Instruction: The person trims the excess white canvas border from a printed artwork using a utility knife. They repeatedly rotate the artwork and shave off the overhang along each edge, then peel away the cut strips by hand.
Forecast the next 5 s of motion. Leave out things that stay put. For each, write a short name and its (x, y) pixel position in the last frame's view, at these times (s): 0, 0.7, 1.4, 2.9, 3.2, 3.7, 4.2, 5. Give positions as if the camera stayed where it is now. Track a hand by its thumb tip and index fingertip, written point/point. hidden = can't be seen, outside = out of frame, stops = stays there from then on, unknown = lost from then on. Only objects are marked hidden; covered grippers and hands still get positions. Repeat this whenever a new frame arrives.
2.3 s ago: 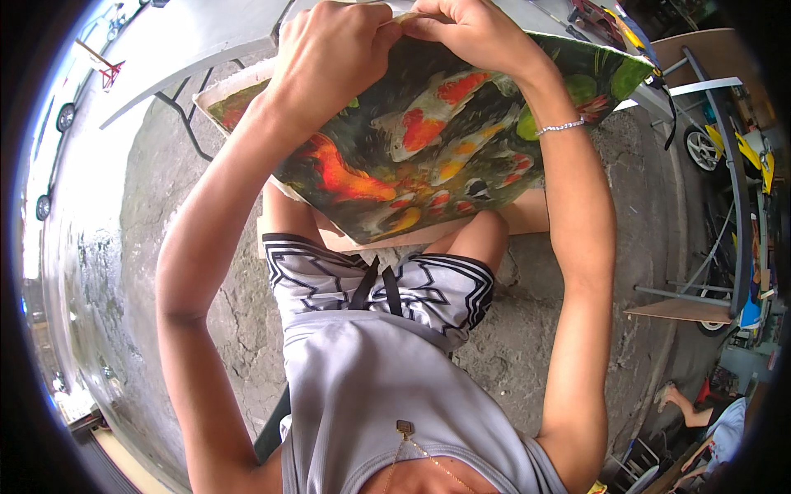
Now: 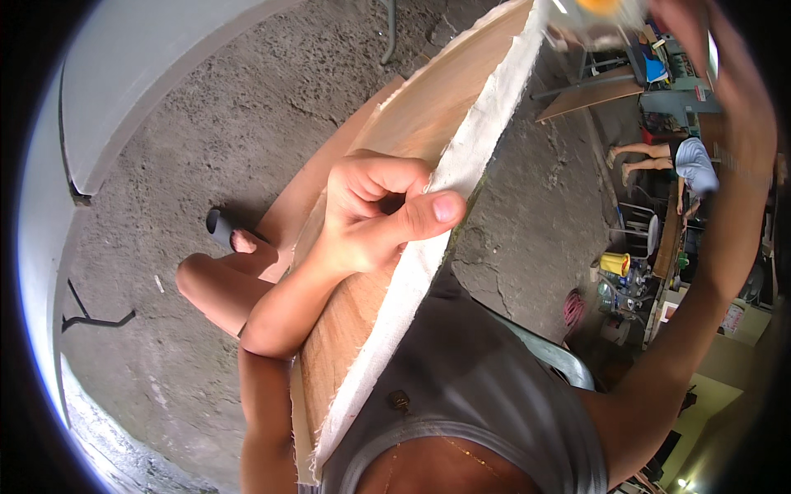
koi painting canvas on wooden board: (402, 222) (402, 228) (401, 236) (323, 217) (311, 213) (279, 249) (285, 236) (292, 234)
metal staple gun with yellow trim: hidden (556, 253) (560, 244) (162, 11) (151, 11) stops
left hand: (450, 193)/(398, 234) (452, 193)/(408, 233) (451, 194)/(415, 232) (332, 127)/(326, 168) (260, 225)/(232, 227) (182, 378)/(160, 368) (149, 356)/(140, 351) (152, 339)/(148, 338)

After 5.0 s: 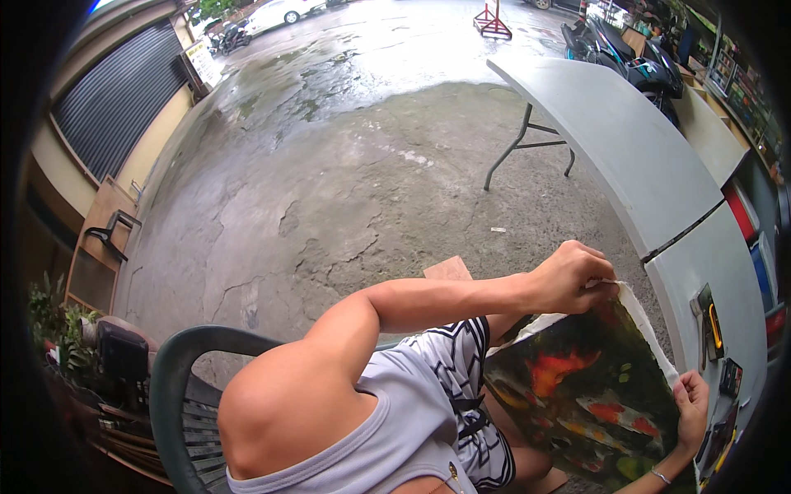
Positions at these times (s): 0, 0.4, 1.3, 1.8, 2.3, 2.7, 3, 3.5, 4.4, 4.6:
koi painting canvas on wooden board: (587, 395) (594, 394) (618, 417) (614, 410) (619, 421) (618, 425) (622, 425) (605, 446) (592, 455) (588, 449)
metal staple gun with yellow trim: (709, 326) (709, 326) (709, 326) (709, 326) (709, 326) (709, 326) (709, 326) (709, 326) hidden outside
left hand: (610, 292)/(608, 286) (603, 299)/(610, 290) (656, 386)/(646, 371) (660, 393)/(651, 376) (659, 389)/(647, 374) (644, 416)/(623, 408) (639, 434)/(618, 432) (606, 458)/(586, 438) (585, 476)/(566, 453) (590, 471)/(576, 447)
right hand: (676, 384)/(677, 390) (674, 397)/(677, 390) (662, 388)/(655, 395) (663, 396)/(658, 405) (663, 396)/(658, 413) (650, 419)/(641, 429) (647, 426)/(638, 439) (690, 372)/(707, 371) unknown

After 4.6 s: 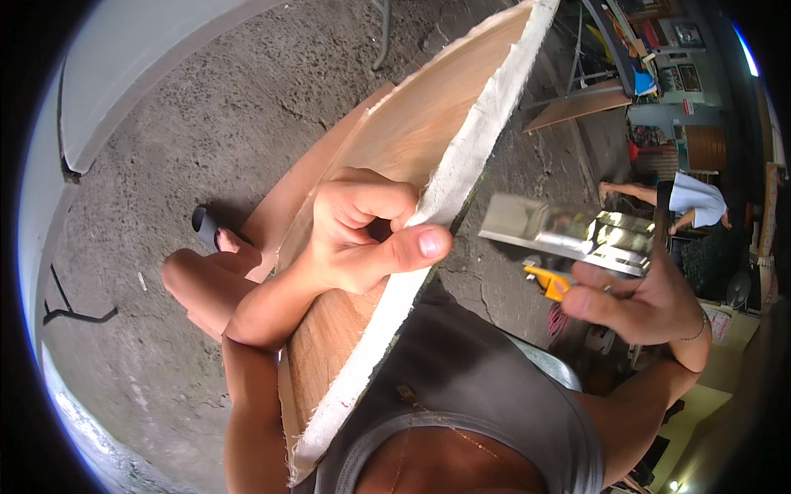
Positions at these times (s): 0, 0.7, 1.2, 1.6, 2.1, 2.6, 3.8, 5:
koi painting canvas on wooden board: (395, 241) (400, 238) (402, 244) (356, 226) (306, 192) (306, 207) (335, 324) (315, 274)
metal staple gun with yellow trim: (571, 245) (525, 274) (532, 275) (581, 172) outside outside outside outside
left hand: (446, 244)/(389, 253) (442, 250)/(392, 253) (450, 247)/(399, 253) (441, 210)/(400, 230) (337, 131)/(318, 129) (306, 122)/(288, 98) (216, 371)/(196, 366) (199, 384)/(189, 393)
right hand: (566, 297)/(573, 273) (523, 335)/(530, 309) (504, 333)/(499, 275) (570, 228)/(596, 195) outside (183, 14)/outside outside unknown

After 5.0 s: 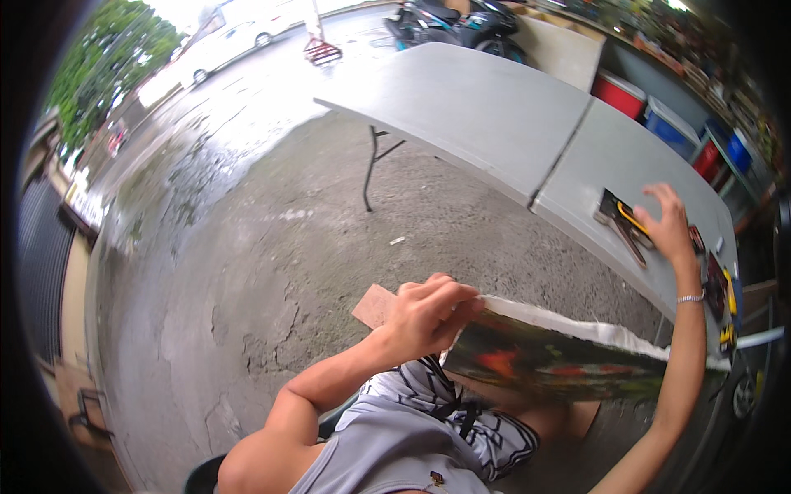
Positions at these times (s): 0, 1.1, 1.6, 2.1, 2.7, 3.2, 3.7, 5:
koi painting canvas on wooden board: (562, 361) (584, 354) (579, 356) (574, 362) (568, 371) (567, 386) (551, 404) (552, 416)
metal staple gun with yellow trim: (625, 224) (625, 224) (625, 224) (625, 224) (625, 224) (615, 222) hidden (566, 478)
left hand: (471, 307)/(470, 299) (591, 312)/(594, 286) (594, 308)/(579, 302) (591, 325)/(576, 314) (590, 377)/(573, 378) (571, 409)/(542, 399) (568, 418)/(544, 412) (562, 430)/(539, 414)
right hand: (639, 211)/(646, 190) (604, 312)/(604, 315) (603, 306)/(606, 303) (597, 326)/(601, 330) (594, 370)/(592, 370) (627, 251)/(630, 224) (632, 239)/(637, 238) outside/(552, 491)

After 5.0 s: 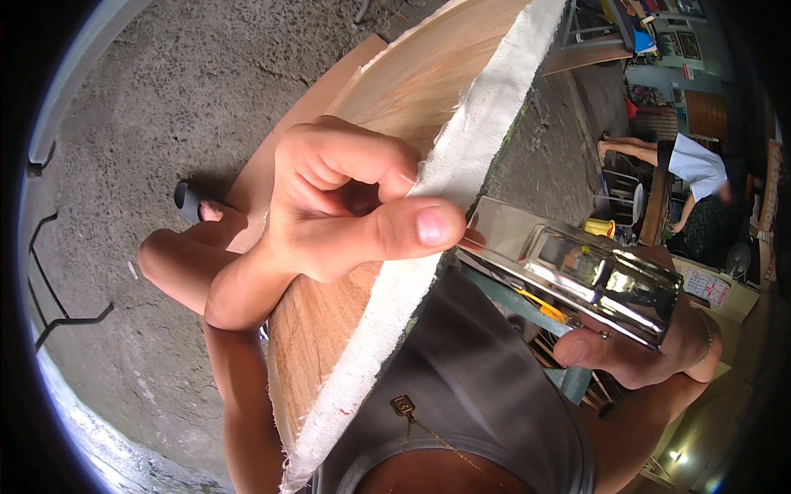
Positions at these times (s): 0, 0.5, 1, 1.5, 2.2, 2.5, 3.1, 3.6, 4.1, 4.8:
koi painting canvas on wooden board: (402, 222) (395, 227) (374, 208) (304, 217) (278, 147) (278, 130) (293, 138) (285, 183) (335, 170) (319, 221)
metal staple gun with yellow trim: (571, 278) (575, 266) outside hidden hidden hidden hidden hidden hidden (406, 2)
left hand: (454, 226)/(381, 241) (459, 226)/(371, 237) (414, 181)/(361, 218) (325, 154)/(305, 166) (97, 241)/(82, 238) (126, 97)/(106, 125) (132, 103)/(112, 142) (290, 156)/(249, 200) (377, 223)/(333, 243) (366, 219)/(329, 232)
right hand: (567, 354)/(561, 281) (529, 374)/(520, 280) (596, 63)/(594, 11) unknown

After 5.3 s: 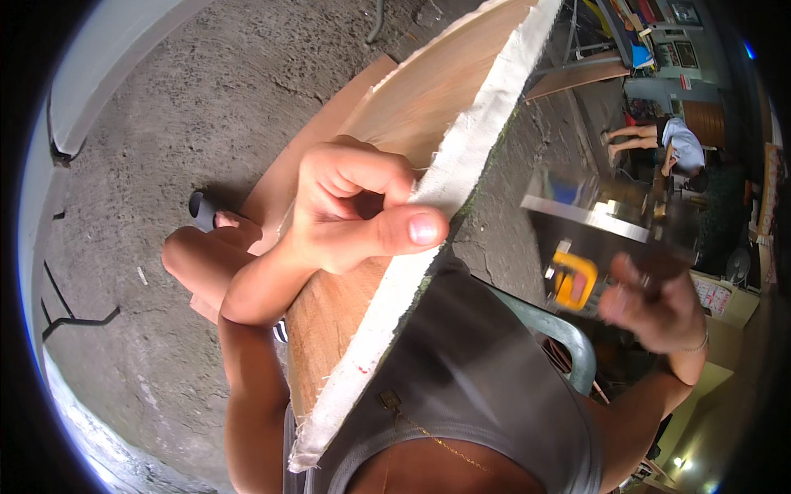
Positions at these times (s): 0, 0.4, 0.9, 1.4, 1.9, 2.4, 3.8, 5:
koi painting canvas on wooden board: (395, 228) (401, 230) (407, 231) (414, 241) (392, 214) (336, 188) (304, 130) (304, 130)
metal staple gun with yellow trim: (593, 247) (557, 284) (554, 275) (568, 274) (652, 148) outside hidden hidden
left hand: (442, 226)/(382, 238) (445, 235)/(390, 242) (446, 230)/(394, 244) (451, 236)/(392, 247) (437, 223)/(380, 237) (392, 203)/(359, 230) (78, 176)/(110, 151) (207, 205)/(202, 206)
right hand: (592, 305)/(592, 259) (550, 368)/(544, 302) (545, 353)/(544, 283) (533, 372)/(524, 302) (618, 213)/(613, 143) outside (178, 93)/(172, 67) (156, 134)/(146, 94)

